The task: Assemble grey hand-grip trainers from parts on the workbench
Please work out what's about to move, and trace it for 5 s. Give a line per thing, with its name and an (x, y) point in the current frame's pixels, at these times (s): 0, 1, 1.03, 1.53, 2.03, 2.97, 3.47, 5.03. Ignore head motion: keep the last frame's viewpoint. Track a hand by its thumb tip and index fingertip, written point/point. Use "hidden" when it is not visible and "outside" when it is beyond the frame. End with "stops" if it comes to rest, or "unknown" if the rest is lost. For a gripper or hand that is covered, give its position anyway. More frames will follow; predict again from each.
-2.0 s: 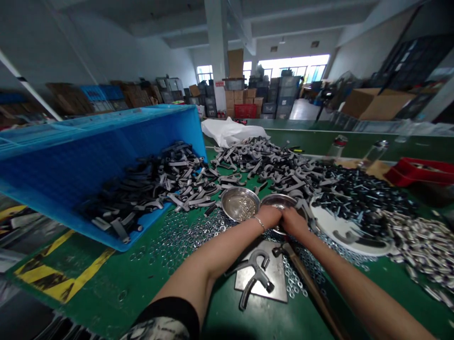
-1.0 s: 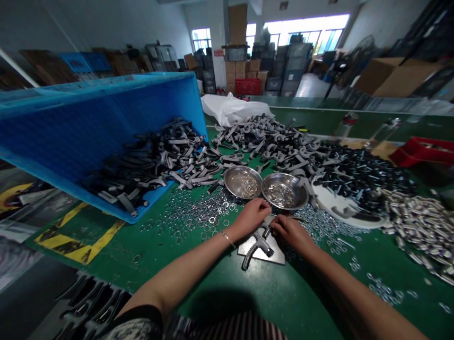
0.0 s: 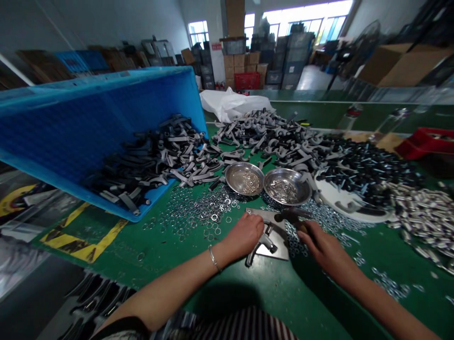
wooden-handled claw hammer: (314, 242) (330, 253) (331, 254) (341, 261) stops
red-handled screwdriver: hidden (295, 219) (295, 219) (290, 207) (278, 211) (289, 217) hidden (317, 225)
left hand: (263, 231)/(261, 233) (257, 235)/(255, 223) (257, 238)/(256, 227) (258, 240)/(254, 224) (259, 241)/(253, 226) (254, 221)/(251, 212) unknown
right hand: (299, 233)/(297, 230) (312, 229)/(315, 230) (304, 225)/(309, 227) (284, 207)/(285, 211) (272, 210)/(273, 213) (290, 215)/(295, 215) (253, 183)/(252, 186) (271, 242)/(258, 232)

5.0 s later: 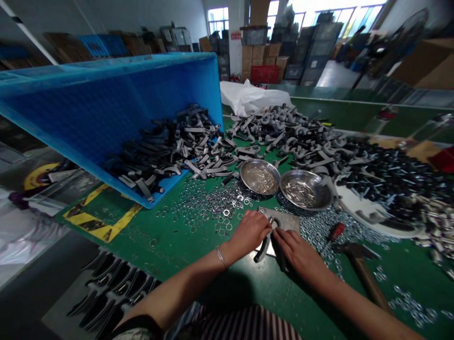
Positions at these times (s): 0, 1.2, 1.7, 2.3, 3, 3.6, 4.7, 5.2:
wooden-handled claw hammer: (369, 280) (380, 279) (304, 248) (320, 253) (319, 256) (322, 259) (302, 224) hidden
left hand: (272, 230)/(269, 230) (266, 241)/(273, 231) (261, 232)/(261, 230) (273, 183)/(271, 180) (275, 190)/(275, 191) (269, 211)/(267, 215) (263, 230)/(259, 228) (261, 234)/(256, 229)
right hand: (286, 245)/(272, 233) (378, 294)/(381, 292) (309, 255)/(309, 263) (316, 256)/(309, 265) (312, 255)/(309, 264) (311, 255)/(310, 266) (295, 226)/(295, 235) unknown

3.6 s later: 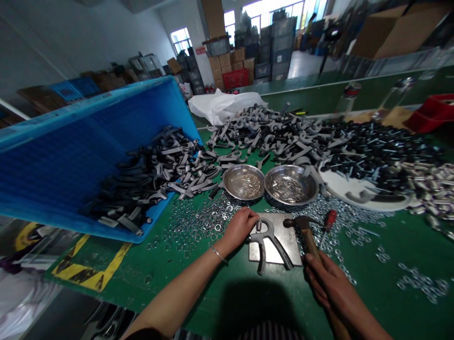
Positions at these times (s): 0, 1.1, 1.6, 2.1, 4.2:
grey and black hand-grip trainer: (266, 238) (264, 235) (264, 238) (177, 246) (177, 246)
wooden-handled claw hammer: (315, 257) (286, 226) hidden hidden (314, 273)
left hand: (258, 217)/(257, 220) (254, 238)/(251, 237) (254, 242)/(248, 238) (202, 203)/(203, 202) (312, 241)/(316, 241)
right hand: (306, 254)/(309, 266) (281, 228)/(285, 237) unknown

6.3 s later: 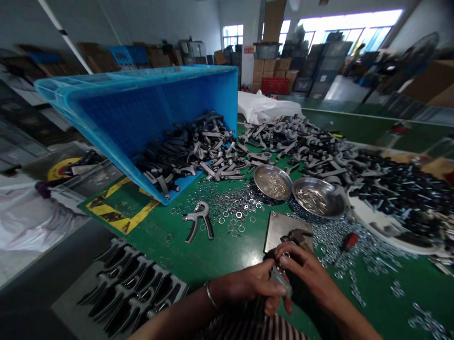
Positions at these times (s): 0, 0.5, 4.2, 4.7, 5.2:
grey and black T-shaped grip handle: (279, 281) (230, 226) hidden (275, 234) (273, 239)
metal spring with black adjusting screw: (284, 258) (261, 222) (289, 250) (287, 250) (282, 252)
left hand: (288, 296)/(289, 282) (240, 220)/(240, 228) unknown
right hand: (281, 254)/(277, 258) (259, 221)/(258, 225) (299, 260)/(293, 254) (286, 259)/(282, 263) (286, 253)/(284, 278)

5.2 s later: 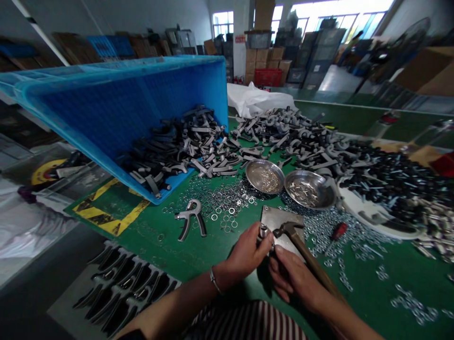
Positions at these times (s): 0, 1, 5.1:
wooden-handled claw hammer: (311, 262) (311, 262) (330, 282)
grey and black T-shaped grip handle: (263, 234) (263, 244) (291, 229)
metal spring with black adjusting screw: (272, 246) (268, 245) (288, 236)
left hand: (271, 234)/(269, 238) (270, 240)/(266, 244) (301, 212)/(295, 213)
right hand: (275, 248)/(274, 271) (276, 242)/(275, 273) (349, 282)/(336, 288)

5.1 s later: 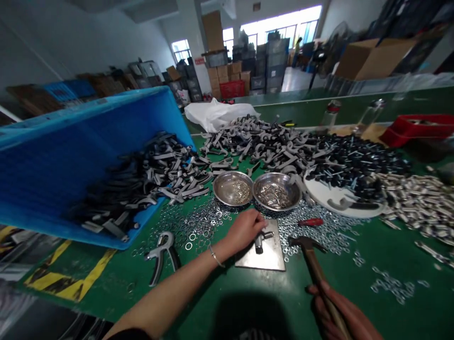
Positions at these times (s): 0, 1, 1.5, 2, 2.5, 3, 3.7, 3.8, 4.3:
wooden-handled claw hammer: (319, 279) (300, 244) (320, 249) stops
grey and black T-shaped grip handle: (261, 239) (256, 237) (252, 238) (249, 253) (243, 275) (256, 301) (253, 299) (259, 309) (253, 264)
metal spring with black adjusting screw: (259, 247) (256, 246) (258, 248) (257, 252) (255, 257) (259, 262) (261, 264) (265, 273) (263, 244)
grey and black hooked grip handle: hidden hidden hidden (219, 164) (198, 261) (232, 288) (242, 271) (245, 279) (253, 235)
left hand: (267, 219)/(263, 221) (263, 257)/(257, 217) (203, 182)/(208, 177) (216, 169)/(216, 167) (216, 261)/(226, 239) (235, 263)/(245, 269) (251, 279)/(251, 272) (255, 294)/(253, 279) (264, 260)/(253, 242)
right hand: (321, 282)/(313, 291) (298, 250)/(299, 261) (265, 238)/(262, 235) unknown

